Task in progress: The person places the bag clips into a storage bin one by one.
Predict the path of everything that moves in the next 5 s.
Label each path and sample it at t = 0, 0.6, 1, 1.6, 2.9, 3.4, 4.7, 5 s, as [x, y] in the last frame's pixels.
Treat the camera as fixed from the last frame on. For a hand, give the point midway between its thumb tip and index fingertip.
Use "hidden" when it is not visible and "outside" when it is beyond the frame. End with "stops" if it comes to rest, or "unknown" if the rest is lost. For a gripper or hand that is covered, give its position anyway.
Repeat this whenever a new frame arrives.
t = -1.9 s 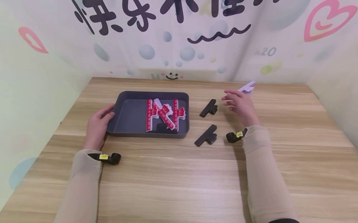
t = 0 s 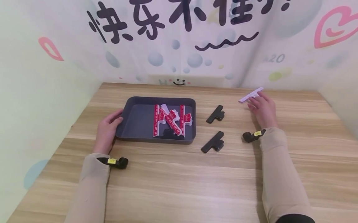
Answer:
lavender bag clip: [251, 95] [250, 95] [250, 98] [246, 102] [238, 106] [231, 102] [188, 108] [176, 115]
right hand: [256, 94] [254, 95] [255, 97] [250, 101] [243, 102] [236, 98] [192, 103] [179, 110]

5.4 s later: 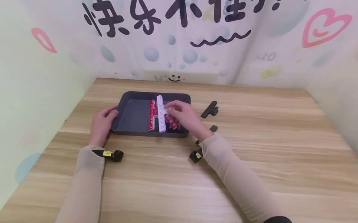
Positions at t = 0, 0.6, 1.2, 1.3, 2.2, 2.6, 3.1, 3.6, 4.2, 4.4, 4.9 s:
lavender bag clip: [162, 113] [154, 114] [151, 116] [151, 116] [151, 117] [146, 116] [140, 116] stops
right hand: [166, 108] [158, 109] [153, 113] [154, 113] [151, 118] [150, 118] [150, 118] [160, 110] [180, 103] [186, 100] [201, 98]

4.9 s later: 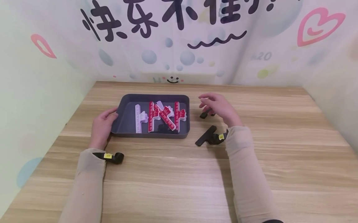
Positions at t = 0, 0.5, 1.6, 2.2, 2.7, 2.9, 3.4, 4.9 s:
right hand: [199, 99] [209, 98] [215, 104] [213, 107] [212, 107] [212, 107] [212, 107] [214, 103]

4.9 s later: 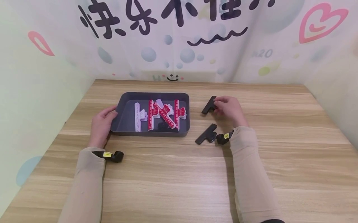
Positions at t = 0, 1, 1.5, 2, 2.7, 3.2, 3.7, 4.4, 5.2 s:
black bag clip: [209, 105] [201, 101] [197, 99] [189, 102] [182, 107] [179, 108] [178, 110] stops
right hand: [214, 101] [205, 97] [200, 95] [193, 98] [185, 102] [183, 104] [181, 105] stops

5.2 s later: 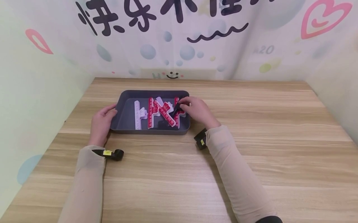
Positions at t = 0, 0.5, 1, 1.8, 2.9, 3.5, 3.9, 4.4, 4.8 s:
black bag clip: [200, 134] [200, 134] [200, 134] [200, 134] [205, 134] [203, 132] [203, 128] [205, 126] [205, 125]
right hand: [179, 104] [182, 100] [181, 99] [189, 104] [211, 124] [207, 124] [208, 124] [207, 120] [207, 118]

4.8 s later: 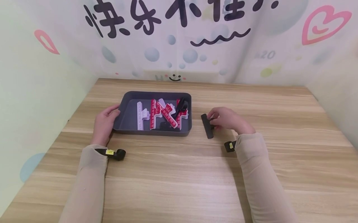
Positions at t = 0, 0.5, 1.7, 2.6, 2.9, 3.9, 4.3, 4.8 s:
black bag clip: [208, 126] [206, 125] [207, 119] [205, 115] [200, 110] [185, 112] [179, 114] [174, 118]
right hand: [209, 121] [208, 120] [209, 115] [207, 111] [202, 108] [187, 110] [182, 113] [178, 118]

